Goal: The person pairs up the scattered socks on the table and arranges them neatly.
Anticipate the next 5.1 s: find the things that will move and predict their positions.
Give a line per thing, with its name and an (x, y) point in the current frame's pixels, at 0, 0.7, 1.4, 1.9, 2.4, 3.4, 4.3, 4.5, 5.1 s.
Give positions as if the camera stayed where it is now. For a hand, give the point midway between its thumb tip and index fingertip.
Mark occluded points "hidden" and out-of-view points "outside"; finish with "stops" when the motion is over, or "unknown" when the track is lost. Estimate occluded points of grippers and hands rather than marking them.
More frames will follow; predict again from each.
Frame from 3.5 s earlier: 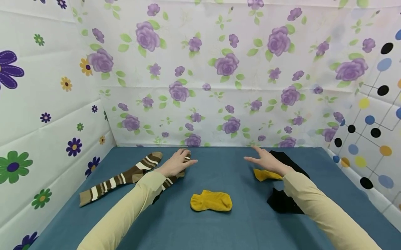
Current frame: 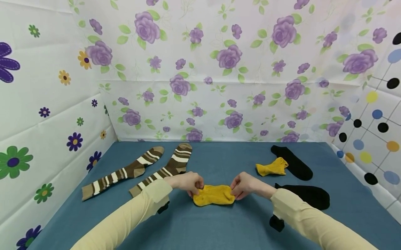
yellow ankle sock: (214, 195) (217, 188) (220, 182) (222, 179) (224, 174) stops
left hand: (198, 190) (202, 183) (205, 176) (206, 173) (207, 167) (206, 164) stops
right hand: (228, 190) (231, 183) (233, 178) (235, 175) (237, 171) (235, 167) (234, 168) (234, 167) (241, 164)

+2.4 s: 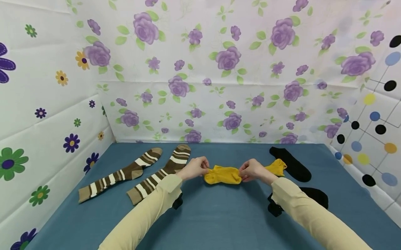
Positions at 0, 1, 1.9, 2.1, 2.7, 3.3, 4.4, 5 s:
left hand: (206, 168) (205, 165) (205, 168) (204, 168) (204, 166) (207, 164) (221, 164) (233, 166)
right hand: (235, 173) (234, 168) (232, 169) (232, 169) (239, 166) (245, 164) (257, 161) (267, 163)

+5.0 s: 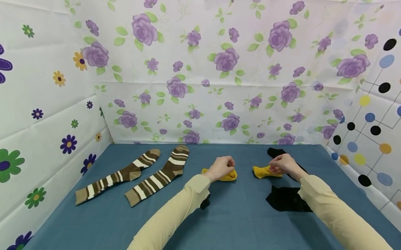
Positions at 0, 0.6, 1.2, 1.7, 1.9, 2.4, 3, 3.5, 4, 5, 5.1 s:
left hand: (231, 166) (243, 166) (252, 168) (255, 174) (257, 178) (255, 176) (263, 183) (252, 167) (253, 171) (245, 166) (245, 165)
right hand: (265, 164) (271, 170) (270, 172) (270, 170) (268, 171) (268, 174) (266, 174) (264, 176) (265, 178) (271, 175) (270, 176)

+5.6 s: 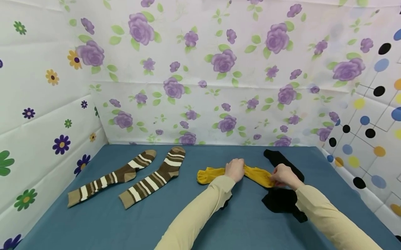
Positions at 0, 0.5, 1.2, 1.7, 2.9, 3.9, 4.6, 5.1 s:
yellow ankle sock: (258, 176) (258, 176) (259, 174) (254, 171) (239, 166) (227, 166) (217, 169) (215, 172)
left hand: (241, 166) (239, 167) (241, 165) (237, 164) (220, 161) (208, 161) (200, 163) (197, 167)

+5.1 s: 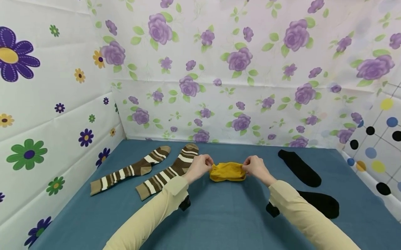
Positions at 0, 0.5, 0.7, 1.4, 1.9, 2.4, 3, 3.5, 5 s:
yellow ankle sock: (227, 179) (227, 179) (227, 179) (227, 179) (230, 177) (229, 177) (229, 177) (229, 173) (228, 161)
yellow ankle sock: (227, 170) (228, 171) (228, 171) (229, 171) (230, 172) (230, 173) (230, 173) (229, 169) (228, 157)
left hand: (210, 164) (209, 168) (209, 167) (219, 167) (220, 172) (220, 173) (219, 173) (219, 169) (218, 158)
right hand: (240, 167) (241, 170) (240, 169) (235, 167) (233, 171) (233, 175) (232, 177) (232, 173) (230, 159)

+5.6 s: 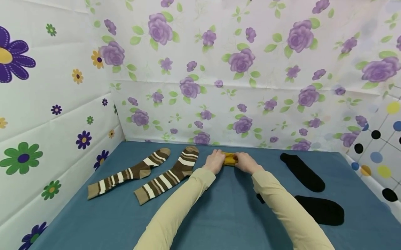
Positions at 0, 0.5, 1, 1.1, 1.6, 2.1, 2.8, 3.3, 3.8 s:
left hand: (220, 159) (220, 158) (220, 158) (220, 157) (221, 162) (221, 171) (239, 175) (257, 180) (271, 190)
right hand: (231, 159) (231, 159) (229, 157) (229, 155) (232, 160) (238, 166) (256, 169) (271, 174) (284, 181)

